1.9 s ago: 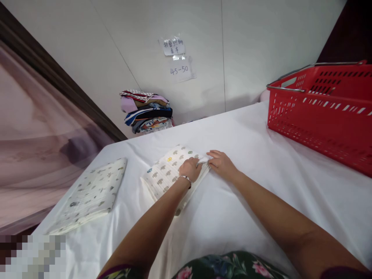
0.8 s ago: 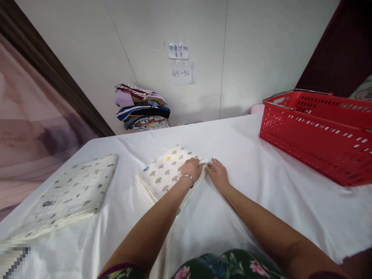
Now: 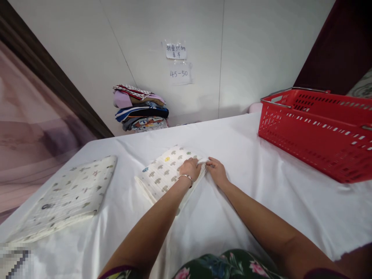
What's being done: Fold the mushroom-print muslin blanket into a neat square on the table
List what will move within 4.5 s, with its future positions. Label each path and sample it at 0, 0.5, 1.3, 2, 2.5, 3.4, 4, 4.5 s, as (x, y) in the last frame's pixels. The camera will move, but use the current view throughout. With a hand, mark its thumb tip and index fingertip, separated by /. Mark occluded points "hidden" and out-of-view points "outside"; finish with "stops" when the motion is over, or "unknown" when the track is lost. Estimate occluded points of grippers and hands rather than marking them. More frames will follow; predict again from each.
left hand: (200, 164)/(198, 164) (201, 164)/(198, 164) (202, 164)/(199, 164) (201, 163)/(199, 165) (204, 165)/(200, 166) (204, 174)/(201, 161) (200, 173)/(206, 162) (203, 175)/(203, 172)
right hand: (207, 166)/(205, 165) (206, 166)/(205, 166) (206, 165)/(205, 166) (210, 168)/(209, 169) (208, 167)/(206, 167) (212, 169)/(212, 170) stops

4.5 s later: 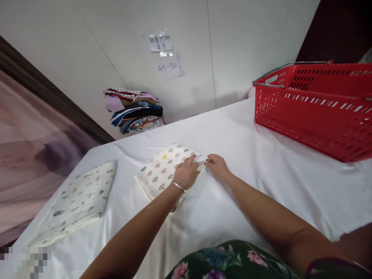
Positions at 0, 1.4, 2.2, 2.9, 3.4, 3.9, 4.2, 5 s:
left hand: (197, 170)/(198, 167) (196, 168)/(199, 166) (198, 165)/(197, 157) (198, 170)/(199, 160) (196, 171)/(200, 161) (189, 179)/(196, 164) (178, 189)/(186, 172) (174, 196)/(173, 189)
right hand: (207, 163)/(206, 164) (208, 164)/(206, 163) (204, 163)/(205, 155) (208, 162)/(204, 157) stops

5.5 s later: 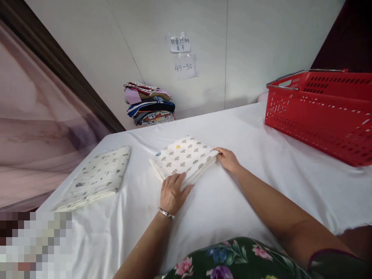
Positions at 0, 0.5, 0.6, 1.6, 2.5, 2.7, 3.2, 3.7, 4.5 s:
left hand: (189, 184)/(186, 175) (181, 181)/(184, 174) (181, 182)/(184, 173) (178, 185)/(185, 177) (178, 188)/(186, 177) (180, 190)/(186, 178) (181, 188)/(184, 180) (157, 174)/(159, 178) (164, 172)/(163, 176)
right hand: (218, 156)/(213, 150) (218, 156)/(213, 151) (218, 156)/(214, 151) (218, 156)/(213, 150) (219, 157)/(212, 152) (220, 157)/(213, 152) (203, 172)/(196, 165) (195, 179)/(187, 173) (178, 198)/(169, 190)

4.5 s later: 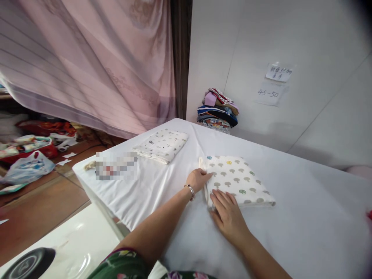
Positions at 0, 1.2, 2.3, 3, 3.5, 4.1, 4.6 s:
left hand: (210, 175)/(206, 178) (207, 175)/(202, 178) (211, 180)/(203, 182) (211, 179)/(203, 182) (210, 171)/(202, 183) (205, 172)/(204, 181) (207, 183)/(202, 184)
right hand: (214, 210)/(210, 196) (218, 208)/(209, 198) (212, 197)/(214, 199) (214, 195)/(214, 197) (214, 194)/(215, 198) (210, 194)/(212, 199) (213, 192)/(213, 196)

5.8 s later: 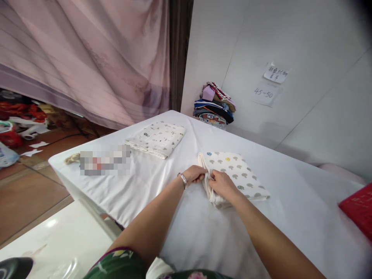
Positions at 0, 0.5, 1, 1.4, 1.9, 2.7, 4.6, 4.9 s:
mushroom-print muslin blanket: (232, 176) (233, 175) (232, 176) (232, 175) (232, 176) (234, 175) (250, 176) (251, 178)
left hand: (208, 171)/(202, 176) (206, 171)/(205, 173) (207, 174)/(204, 175) (204, 173)/(202, 175) (204, 172)/(203, 173) (202, 167)/(200, 168) (227, 179)/(224, 163) (226, 181)/(225, 167)
right hand: (212, 180)/(213, 181) (210, 179)/(213, 180) (210, 178)/(211, 180) (212, 175)/(210, 174) (210, 179)/(207, 178) (221, 173)/(218, 172) unknown

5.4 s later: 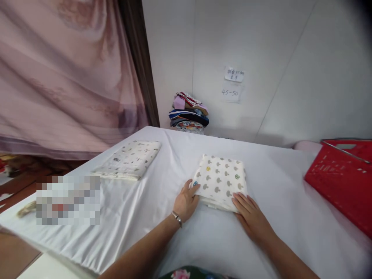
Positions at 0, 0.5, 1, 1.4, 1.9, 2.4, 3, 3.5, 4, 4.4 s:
left hand: (195, 195)/(199, 185) (194, 182)/(194, 180) (198, 186)/(193, 175) (217, 191)/(214, 179) (202, 164)/(200, 165) (207, 155)/(204, 155) (204, 158)/(202, 154) (214, 167)/(211, 159) (214, 167)/(211, 159) (212, 176)/(209, 167)
right hand: (237, 213)/(231, 199) (246, 196)/(243, 187) (242, 192)/(247, 181) (223, 176)/(226, 164) (221, 180)/(224, 171) (206, 194)/(204, 181) unknown

